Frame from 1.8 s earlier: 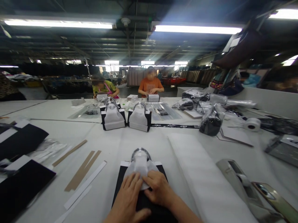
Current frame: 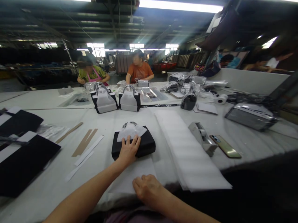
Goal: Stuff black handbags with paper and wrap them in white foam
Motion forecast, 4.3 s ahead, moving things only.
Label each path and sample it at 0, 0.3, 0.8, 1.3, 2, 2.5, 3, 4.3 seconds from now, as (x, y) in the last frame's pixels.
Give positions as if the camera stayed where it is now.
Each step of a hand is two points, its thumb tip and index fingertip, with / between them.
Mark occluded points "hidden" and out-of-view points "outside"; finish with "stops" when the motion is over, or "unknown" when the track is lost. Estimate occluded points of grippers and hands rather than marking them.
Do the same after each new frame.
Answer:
left hand: (135, 155)/(141, 138) (138, 156)/(144, 143) (142, 160)/(140, 138) (143, 158)/(139, 142) (144, 156)/(136, 135) (145, 156)/(139, 137) (143, 154)/(139, 138) (134, 160)/(140, 141)
right hand: (139, 188)/(138, 190) (141, 175)/(140, 178) (140, 135)/(136, 136) (134, 135)/(132, 134) (145, 137)/(139, 135) (145, 142)/(139, 139) (142, 145)/(138, 140) (139, 181)/(138, 185)

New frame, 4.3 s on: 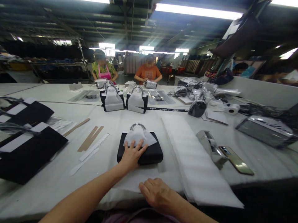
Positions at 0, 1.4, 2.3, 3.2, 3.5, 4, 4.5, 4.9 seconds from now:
white foam wrapping sheet: (139, 139) (141, 144) (142, 144) (143, 144) (144, 144) (144, 146) (144, 145) (142, 144)
left hand: (139, 162)/(148, 144) (140, 144)/(140, 147) (139, 148)/(139, 144) (138, 143)/(137, 145) (146, 146)/(145, 141) stops
right hand: (145, 186)/(144, 190) (144, 145)/(146, 146) (144, 140)/(147, 143) (152, 144)/(153, 141) (151, 143)/(154, 142) (153, 136)/(155, 134) (158, 136)/(152, 135) (149, 144)/(144, 143)

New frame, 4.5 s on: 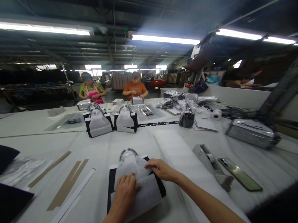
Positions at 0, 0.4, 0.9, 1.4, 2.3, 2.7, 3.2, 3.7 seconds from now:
left hand: (136, 183)/(136, 180) (136, 184)/(136, 181) (136, 183)/(136, 181) (136, 183)/(135, 181) (138, 185)/(136, 186) (139, 180)/(134, 182) (137, 178)/(134, 183) (138, 177)/(135, 181)
right hand: (151, 167)/(143, 167) (141, 181)/(135, 182) (142, 177)/(136, 169) (135, 173)/(133, 171) (135, 185)/(136, 188) (147, 178)/(144, 179) (153, 178)/(147, 183) (146, 178)/(148, 180)

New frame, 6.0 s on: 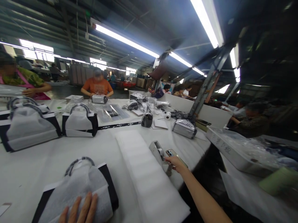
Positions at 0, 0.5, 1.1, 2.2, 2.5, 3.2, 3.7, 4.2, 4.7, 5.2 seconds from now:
black handbag: hidden hidden (74, 205) (76, 200) (77, 200) (76, 200) (76, 200) (72, 201) (70, 203) (67, 205)
white foam wrapping sheet: hidden hidden (76, 204) (75, 201) (76, 201) (76, 200) (76, 200) (68, 205) (67, 207) (63, 210)
right hand: (165, 155)/(166, 158) (175, 165)/(175, 166) (172, 168)/(171, 173) (98, 186)/(101, 188) (96, 181)/(99, 182) (97, 181)/(92, 165) (88, 158)/(87, 166) (58, 197)/(62, 193) (57, 213)/(59, 213) (59, 205)/(61, 208)

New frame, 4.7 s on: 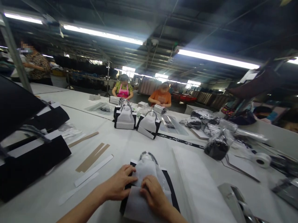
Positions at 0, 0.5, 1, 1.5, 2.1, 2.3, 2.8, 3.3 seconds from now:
left hand: (131, 188)/(138, 183) (133, 187)/(137, 190) (136, 181)/(139, 175) (136, 174)/(130, 174) (134, 179)/(130, 181) (130, 179)/(130, 181) (134, 185)/(138, 172) (133, 183)/(137, 174)
right hand: (142, 188)/(142, 189) (142, 183)/(143, 186) (141, 182)/(141, 186) (142, 182)/(142, 186) (143, 183)/(142, 187) (141, 181)/(142, 185) (141, 180)/(141, 183) (144, 180)/(141, 180)

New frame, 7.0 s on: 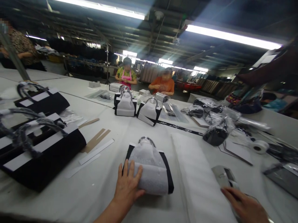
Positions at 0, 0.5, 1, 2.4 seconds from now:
left hand: (146, 191)/(142, 166) (144, 189)/(142, 164) (142, 187)/(141, 163) (137, 182)/(133, 164)

